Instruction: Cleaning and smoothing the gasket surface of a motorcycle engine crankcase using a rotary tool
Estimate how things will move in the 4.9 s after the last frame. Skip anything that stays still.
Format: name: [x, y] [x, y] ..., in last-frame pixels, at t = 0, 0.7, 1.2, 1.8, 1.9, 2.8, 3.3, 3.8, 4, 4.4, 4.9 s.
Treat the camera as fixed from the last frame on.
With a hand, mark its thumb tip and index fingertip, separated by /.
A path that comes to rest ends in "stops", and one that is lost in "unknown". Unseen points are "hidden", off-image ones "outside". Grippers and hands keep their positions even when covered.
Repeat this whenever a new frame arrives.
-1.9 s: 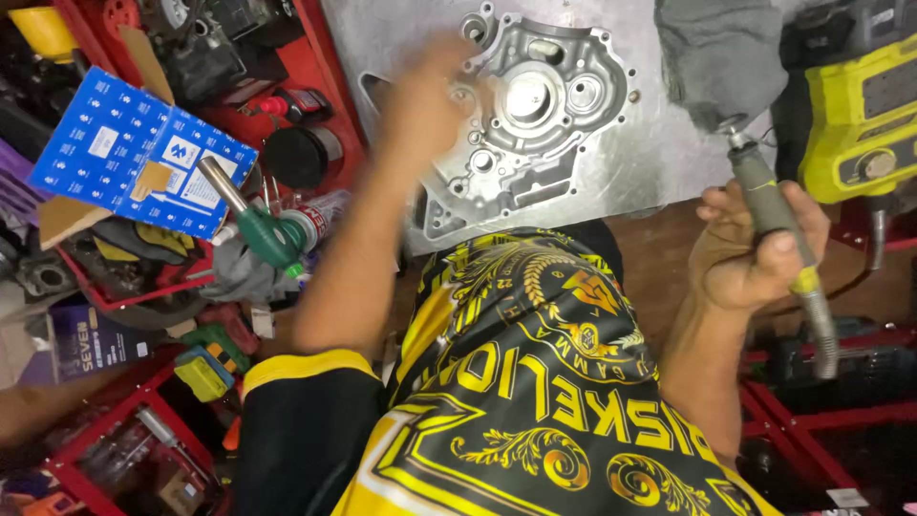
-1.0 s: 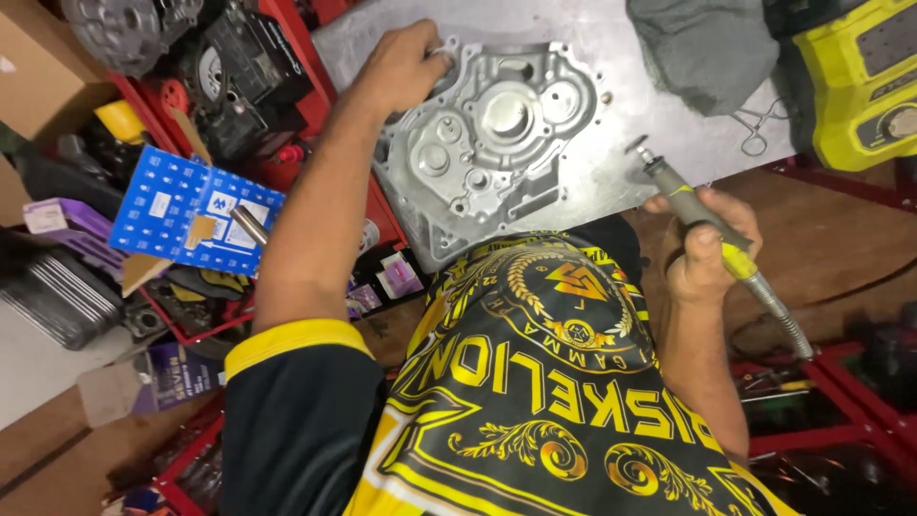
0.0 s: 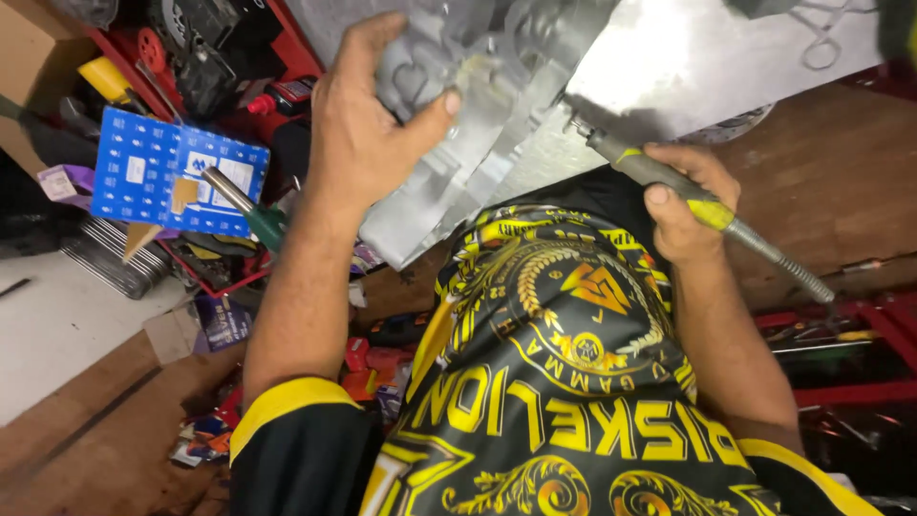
silver engine crankcase half: [470, 115] [452, 100] [447, 89] stops
gray and yellow rotary tool handpiece with flex shaft: [659, 176] [599, 116] [594, 115] [589, 118] [582, 124] [582, 123] [578, 126] [580, 126] stops
left hand: [448, 101]/[397, 23] [436, 96]/[384, 16] [428, 90]/[379, 7] stops
right hand: [654, 189]/[658, 151] [596, 117]/[591, 91] [588, 118]/[587, 92] [583, 119]/[585, 96] [577, 128]/[576, 104] [577, 128]/[578, 105] [573, 130]/[575, 107] [575, 132]/[576, 109] [579, 128]/[581, 106] stops

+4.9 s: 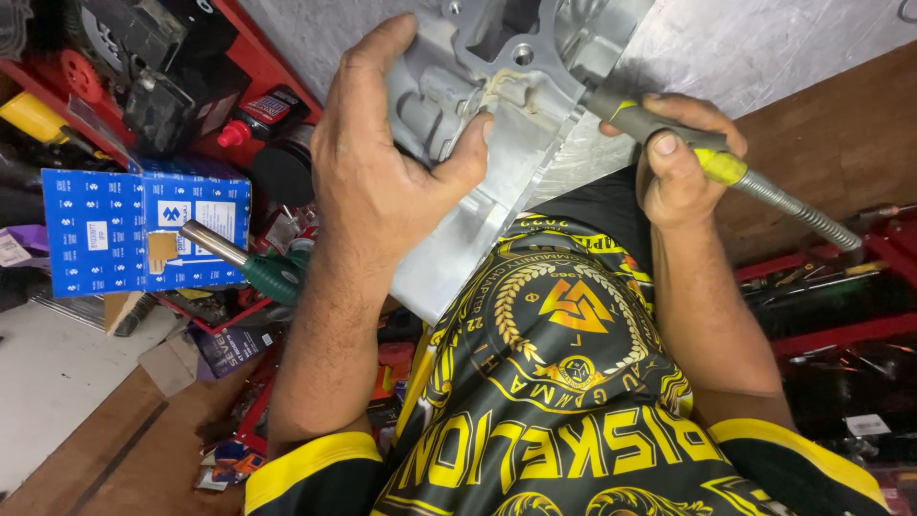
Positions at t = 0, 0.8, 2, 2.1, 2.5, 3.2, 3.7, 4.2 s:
gray and yellow rotary tool handpiece with flex shaft: [661, 132] [656, 142] [660, 134] [656, 139] [655, 144] [648, 146] [630, 161] [620, 167]
left hand: [477, 128]/[404, 27] [476, 129]/[400, 26] [475, 126]/[401, 23] [476, 127]/[403, 24] [473, 125]/[400, 23] [472, 124]/[399, 21] [467, 122]/[400, 18] [461, 119]/[394, 14]
right hand: [658, 140]/[651, 109] [653, 148]/[645, 119] [656, 143]/[648, 110] [651, 147]/[643, 113] [651, 154]/[644, 118] [643, 154]/[634, 119] [624, 170]/[627, 131] [608, 180]/[615, 139]

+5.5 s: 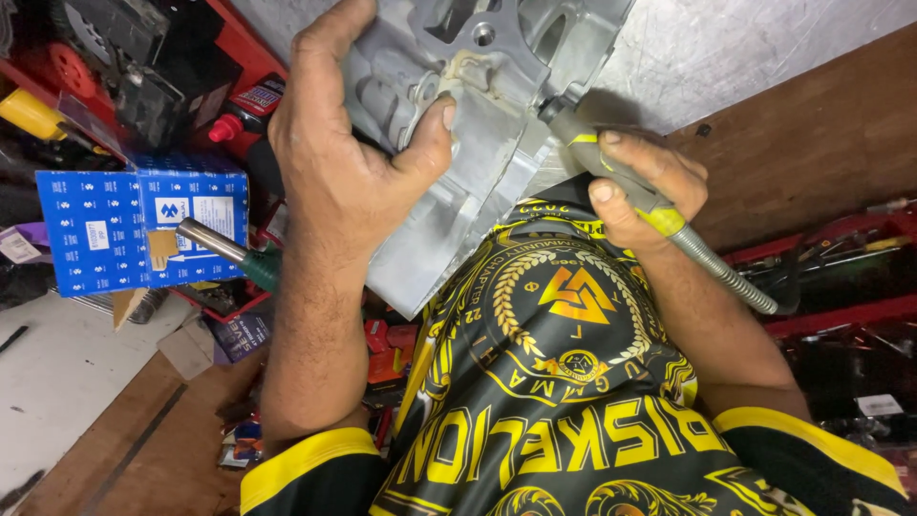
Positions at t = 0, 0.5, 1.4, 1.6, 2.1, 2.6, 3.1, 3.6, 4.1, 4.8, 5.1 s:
silver engine crankcase half: [467, 112] [466, 113] [466, 115] [465, 115] [466, 114] [466, 115] [463, 113] [505, 136] [534, 139] [568, 91] [499, 126]
gray and yellow rotary tool handpiece with flex shaft: [616, 172] [622, 168] [620, 173] [619, 170] [643, 132] [640, 136] [641, 143] [742, 160] [789, 174] outside [721, 190]
left hand: [441, 109]/[363, 9] [440, 109]/[363, 9] [442, 110]/[364, 12] [440, 110]/[362, 9] [440, 109]/[360, 10] [440, 110]/[361, 18] [439, 111]/[360, 12] [451, 56]/outside [668, 80]/outside [487, 213]/[341, 82] [488, 220]/[338, 181]
right hand: [599, 185]/[609, 137] [607, 181]/[618, 136] [602, 186]/[614, 141] [602, 182]/[612, 137] [632, 142]/[636, 94] [631, 150]/[637, 104] [629, 156]/[635, 112] [736, 174]/[733, 123] [790, 188]/[782, 133] outside/[904, 129] [711, 214]/[691, 152]

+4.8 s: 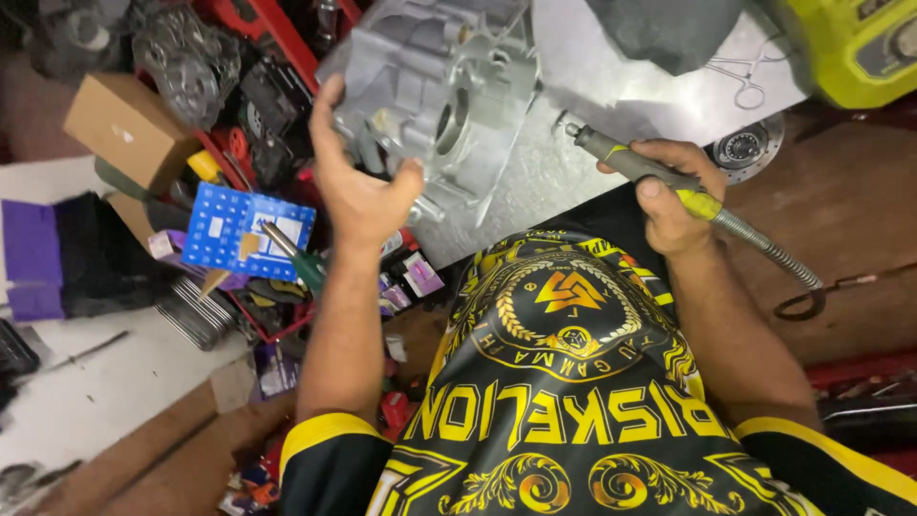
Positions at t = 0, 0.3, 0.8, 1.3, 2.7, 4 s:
silver engine crankcase half: [433, 103] [432, 139] [420, 154] [415, 145] [409, 140] [404, 140]
gray and yellow rotary tool handpiece with flex shaft: [646, 172] [551, 181] [517, 172] [509, 168] [515, 158] [505, 171]
left hand: [403, 163]/[334, 81] [429, 199]/[345, 154] [423, 195]/[346, 158] [416, 197]/[340, 155] [402, 190]/[330, 148] [399, 190]/[327, 148]
right hand: [643, 182]/[641, 149] [541, 191]/[539, 163] [510, 179]/[510, 152] [501, 174]/[503, 150] [514, 161]/[506, 141] [501, 176]/[496, 155]

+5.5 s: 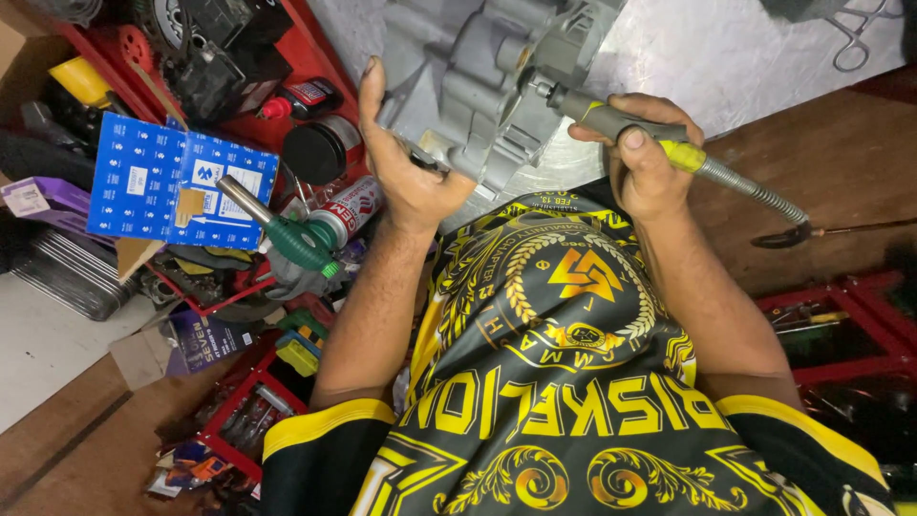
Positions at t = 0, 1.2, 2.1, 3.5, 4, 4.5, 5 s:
gray and yellow rotary tool handpiece with flex shaft: [628, 129] [613, 136] [607, 130] [614, 137] [597, 155] [579, 178] [574, 182]
right hand: [627, 134]/[618, 105] [610, 143]/[601, 115] [602, 134]/[592, 105] [609, 142]/[598, 112] [593, 166]/[591, 130] [560, 181]/[570, 145] [553, 186]/[562, 153]

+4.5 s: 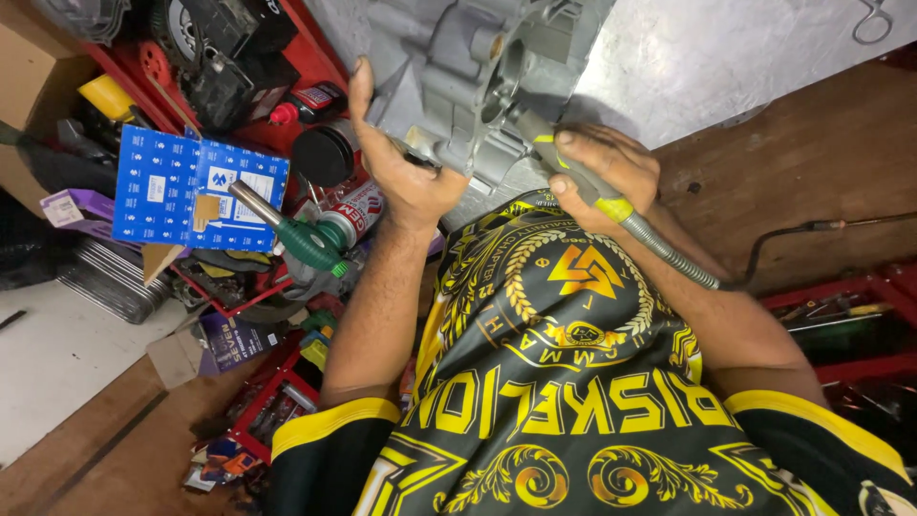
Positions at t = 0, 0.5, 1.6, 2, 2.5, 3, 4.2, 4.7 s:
gray and yellow rotary tool handpiece with flex shaft: [575, 172] [568, 176] [577, 175] [575, 182] [574, 178] [574, 180] [588, 145] [596, 141]
right hand: [555, 176]/[564, 139] [547, 182]/[555, 147] [558, 181]/[569, 143] [555, 188]/[566, 150] [553, 183]/[564, 149] [554, 183]/[565, 149] [573, 155]/[575, 118] [581, 150]/[585, 113]

